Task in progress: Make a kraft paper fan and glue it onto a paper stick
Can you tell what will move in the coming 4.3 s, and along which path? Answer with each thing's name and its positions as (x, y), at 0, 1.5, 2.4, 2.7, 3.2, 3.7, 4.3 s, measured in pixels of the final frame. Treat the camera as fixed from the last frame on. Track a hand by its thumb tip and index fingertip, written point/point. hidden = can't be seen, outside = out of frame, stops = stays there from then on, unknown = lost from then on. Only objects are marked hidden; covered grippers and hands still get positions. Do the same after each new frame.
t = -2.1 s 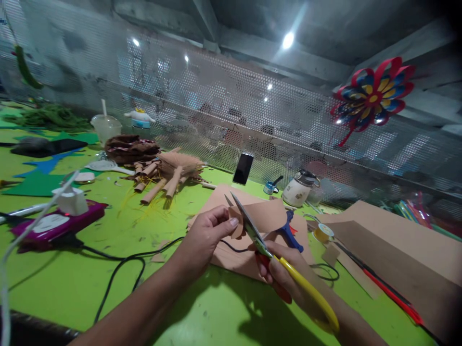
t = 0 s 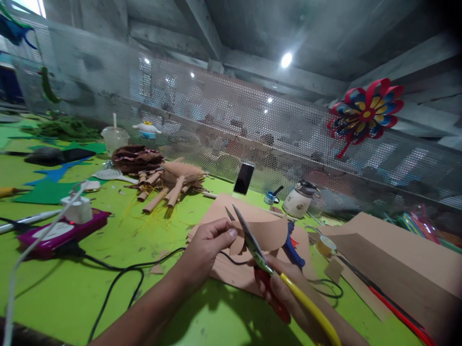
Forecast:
scissors with red and yellow handles: (265, 265) (272, 257) (284, 274) (306, 254) (321, 256) (311, 262) (313, 266)
small rounded kraft paper piece: (237, 238) (227, 240) (237, 233) (271, 237) (293, 253) (287, 256) (292, 266)
kraft paper strip: (269, 234) (280, 236) hidden hidden hidden hidden hidden
left hand: (241, 232)/(242, 243) (234, 232)/(236, 239) (245, 231)/(239, 233) (274, 231)/(268, 235) (297, 256)/(296, 248) (289, 258)/(288, 251) (295, 265)/(292, 264)
right hand: (270, 274)/(251, 273) (273, 274)/(262, 272) (285, 287)/(279, 275) (297, 269)/(293, 247) (307, 265)/(300, 243) (302, 263)/(288, 248) (301, 279)/(290, 254)

